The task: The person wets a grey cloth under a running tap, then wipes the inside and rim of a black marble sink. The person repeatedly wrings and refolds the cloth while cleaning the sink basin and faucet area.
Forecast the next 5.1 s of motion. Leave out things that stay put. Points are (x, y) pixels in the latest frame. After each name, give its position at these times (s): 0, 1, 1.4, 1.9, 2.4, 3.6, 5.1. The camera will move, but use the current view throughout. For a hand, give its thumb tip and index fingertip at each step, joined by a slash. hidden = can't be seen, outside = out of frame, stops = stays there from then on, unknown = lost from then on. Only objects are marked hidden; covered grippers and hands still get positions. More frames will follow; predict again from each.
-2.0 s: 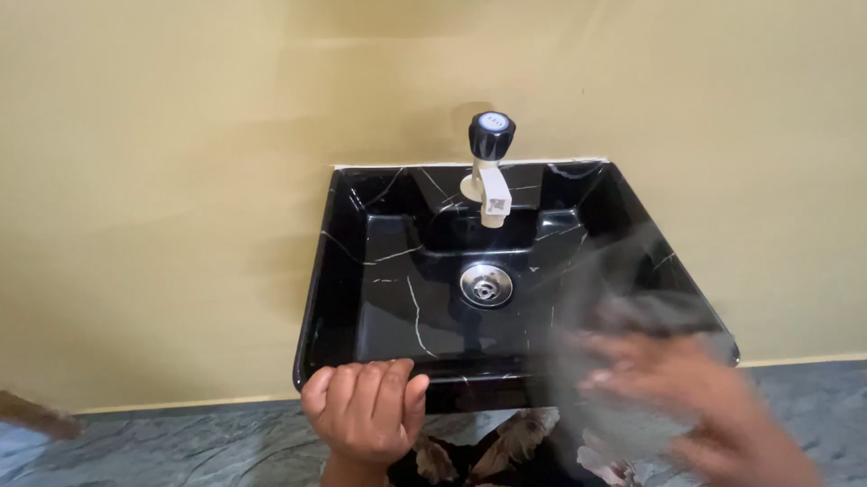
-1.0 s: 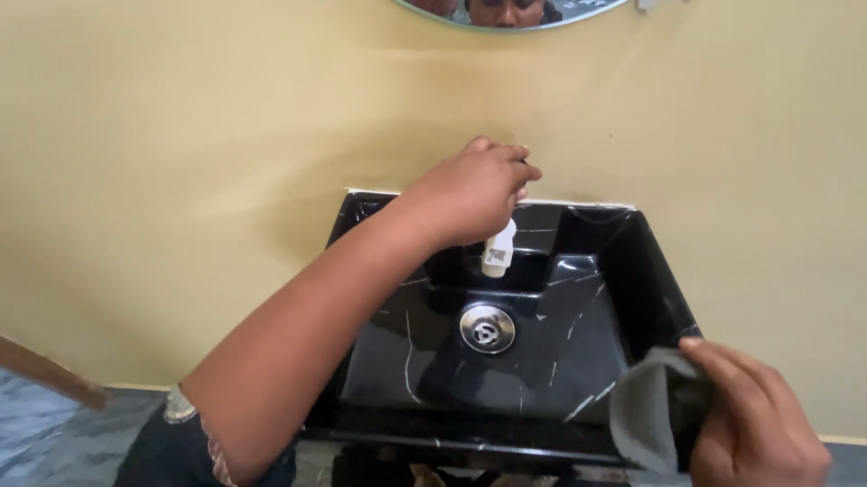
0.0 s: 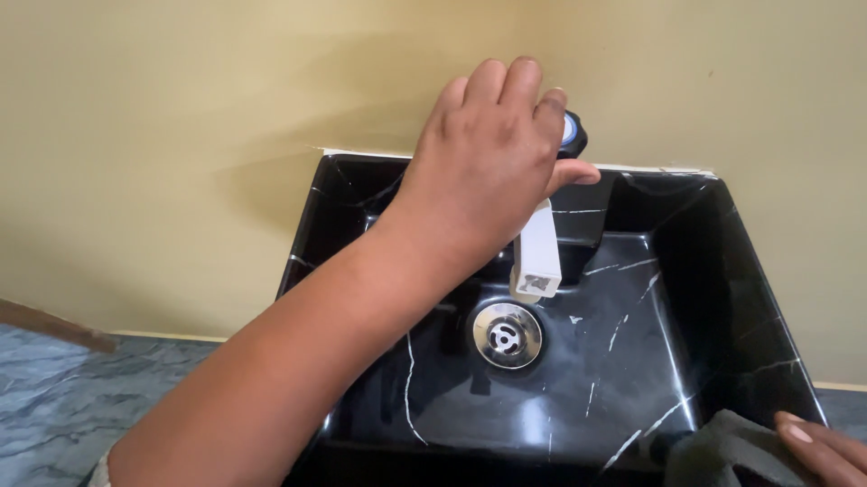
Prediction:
grey cloth: (732, 453) outside outside (587, 391) (560, 363) (527, 362) (665, 306)
black tap knob with blue-white cap: (566, 138) (569, 138) (580, 167) stops
left hand: (591, 178)/(550, 101) (594, 160)/(575, 51) outside/(608, 364) (510, 389)/(457, 369) (548, 314)/(506, 327) (512, 336)/(512, 289) (639, 323)/(673, 297)
right hand: (795, 461)/(791, 429) (800, 461)/(778, 410) outside/(866, 395) (597, 375)/(588, 357) (517, 333)/(515, 284) (551, 304)/(528, 298) (631, 350)/(602, 239)

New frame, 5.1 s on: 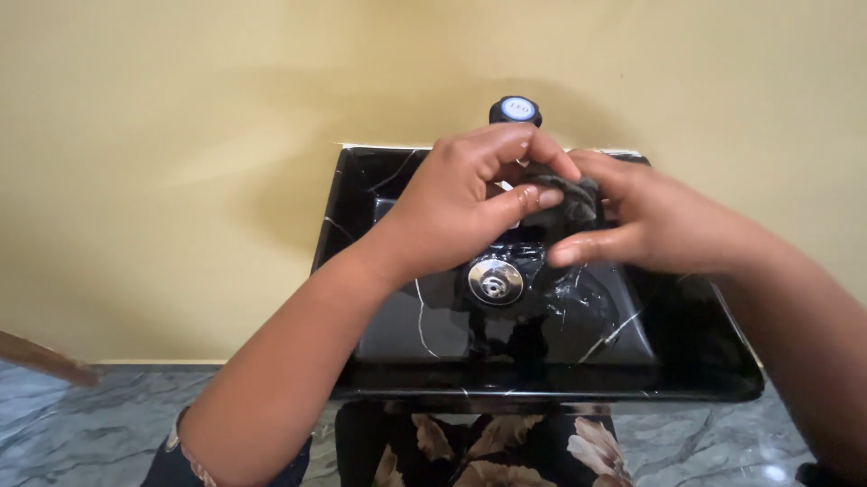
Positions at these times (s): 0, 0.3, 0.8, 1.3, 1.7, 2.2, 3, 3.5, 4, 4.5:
grey cloth: (569, 199) (583, 228) (615, 227) (586, 241) (585, 217) (558, 234) (529, 264) (506, 261) (503, 257) (488, 281)
left hand: (550, 193)/(563, 175) (515, 224)/(521, 215) (604, 287)/(546, 251) (560, 255)/(565, 226) (540, 223)/(551, 159) (525, 171)/(518, 133) (512, 152)/(496, 104) (498, 158)/(480, 96) (508, 143)/(491, 98) (528, 141)/(486, 92)
right hand: (558, 238)/(538, 181) (581, 215)/(550, 189) (581, 232)/(615, 219) (573, 190)/(565, 200) (545, 225)/(534, 227) (514, 229)/(534, 255) (497, 282)/(514, 280) (493, 283)/(471, 243) (490, 276)/(474, 246) (495, 319)/(461, 271)

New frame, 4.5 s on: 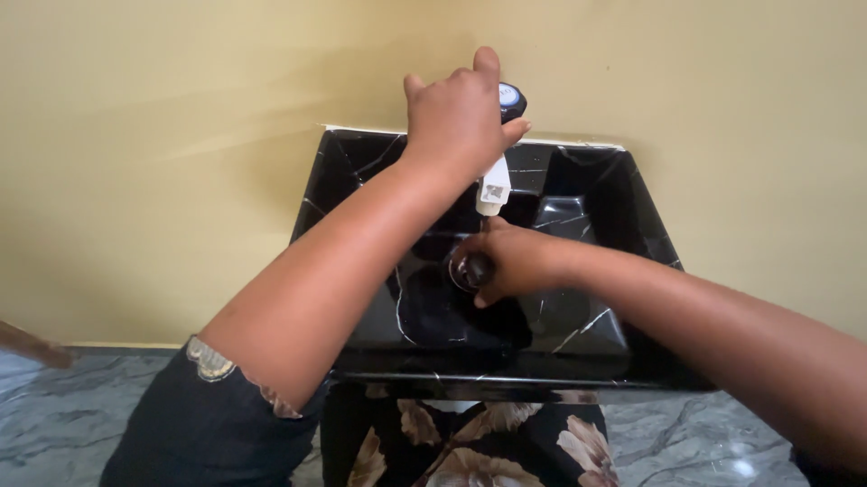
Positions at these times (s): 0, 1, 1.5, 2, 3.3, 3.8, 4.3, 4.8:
grey cloth: (477, 268) (489, 259) (491, 248) (505, 245) (469, 241) (470, 227) (492, 255) (471, 255)
left hand: (522, 127)/(481, 75) (466, 242)/(458, 251) (492, 267)/(483, 206) (480, 231)/(466, 226) (437, 167)/(430, 164) (432, 130)/(440, 135) (496, 261)/(482, 249) (451, 238)/(456, 234)
right hand: (482, 306)/(450, 257) (518, 250)/(500, 243) (510, 239)/(490, 227) (545, 219)/(522, 196) (551, 217)/(535, 205) (523, 202)/(513, 195) (513, 232)/(504, 223) (478, 247)/(467, 232)

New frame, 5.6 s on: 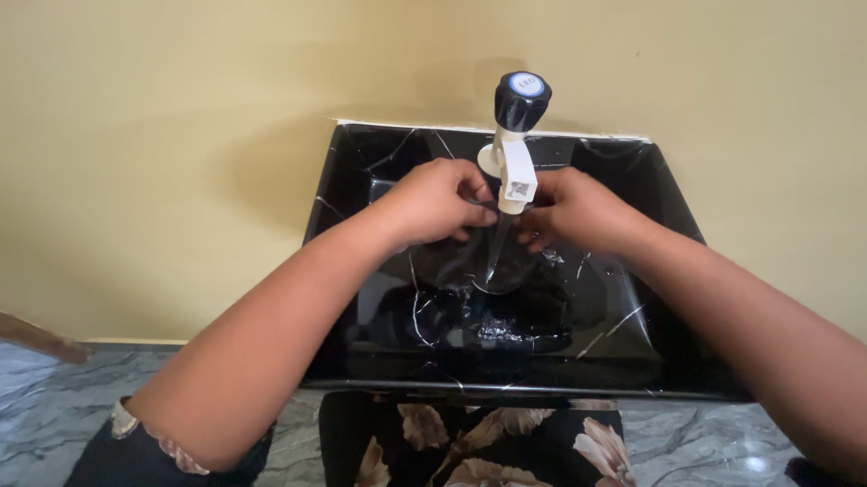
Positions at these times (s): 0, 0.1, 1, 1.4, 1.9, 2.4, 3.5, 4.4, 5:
grey cloth: (494, 250) (477, 252) (548, 229) (541, 227) (502, 249) (491, 265) (509, 253) (526, 231) (492, 235)
left hand: (492, 222)/(486, 206) (490, 224)/(497, 203) (479, 217)/(492, 200) (471, 250)/(467, 227) (492, 281)/(500, 211) (495, 280)/(498, 180) (501, 235)/(497, 191) (501, 249)/(512, 228) (480, 245)/(480, 214)
right hand: (518, 227)/(501, 206) (508, 252)/(495, 210) (565, 180)/(562, 177) (566, 171)/(569, 176) (516, 252)/(501, 244) (490, 251)/(471, 236) (512, 260)/(527, 250) (575, 172)/(561, 174) (488, 269)/(479, 251)

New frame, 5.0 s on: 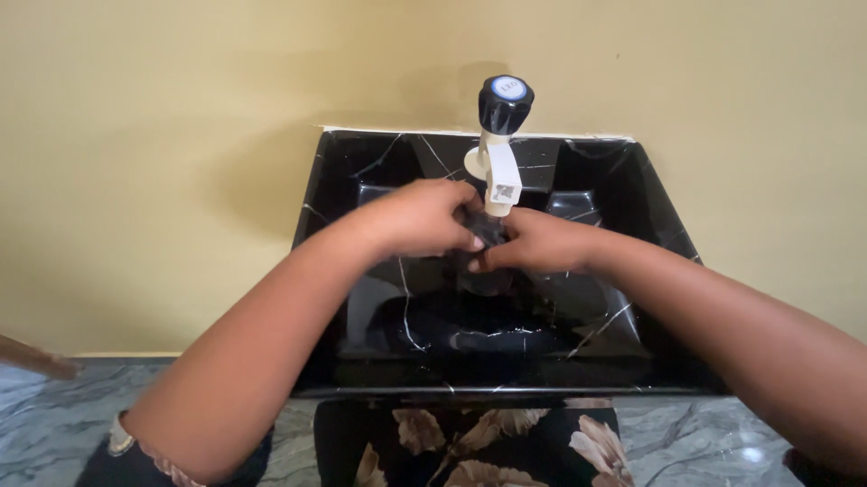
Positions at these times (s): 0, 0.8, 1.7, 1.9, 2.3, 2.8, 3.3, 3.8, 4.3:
grey cloth: (485, 237) (493, 228) (520, 232) (515, 224) (507, 227) (498, 237) (500, 240) (577, 150) (588, 159)
left hand: (472, 247)/(472, 216) (549, 91)/(494, 101) (504, 136)/(505, 54) (501, 133)/(494, 61) (494, 131)/(490, 68) (493, 134)/(484, 78) (495, 134)/(484, 76) (498, 134)/(489, 76) (514, 133)/(496, 79)
right hand: (481, 270)/(473, 253) (509, 245)/(504, 218) (502, 279)/(480, 205) (499, 258)/(479, 230) (470, 242)/(483, 240) (462, 236)/(473, 233) (467, 239)/(486, 251) (542, 165)/(540, 125) (545, 154)/(533, 141)

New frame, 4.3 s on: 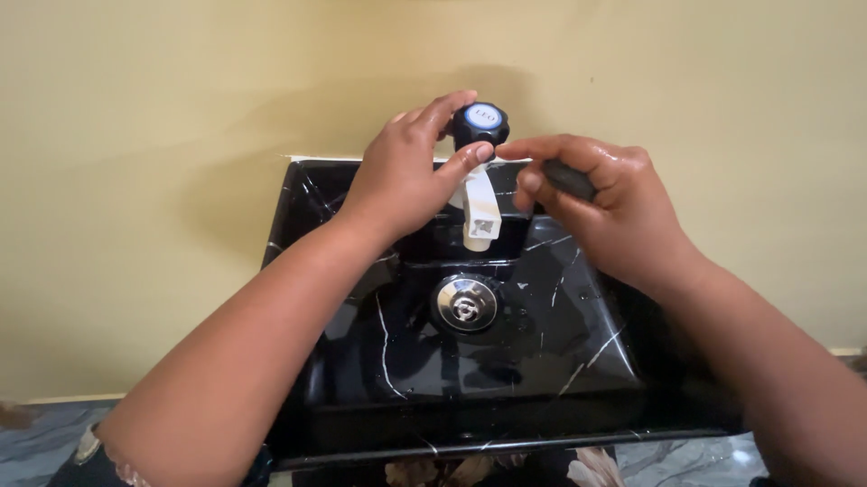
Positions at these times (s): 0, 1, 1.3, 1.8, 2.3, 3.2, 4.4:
grey cloth: (568, 179) (584, 157) (590, 148) (553, 167) hidden hidden (579, 219)
left hand: (489, 150)/(468, 95) (504, 98)/(487, 48) (550, 162)/(548, 37) (579, 216)/(563, 135) (571, 224)/(573, 206) (516, 223)/(503, 226) (498, 163)/(490, 169)
right hand: (522, 174)/(509, 160) (546, 159)/(571, 219) (616, 141)/(599, 103) (576, 151)/(537, 112) (530, 207)/(506, 190) (546, 210)/(562, 215) (517, 262)/(520, 247)

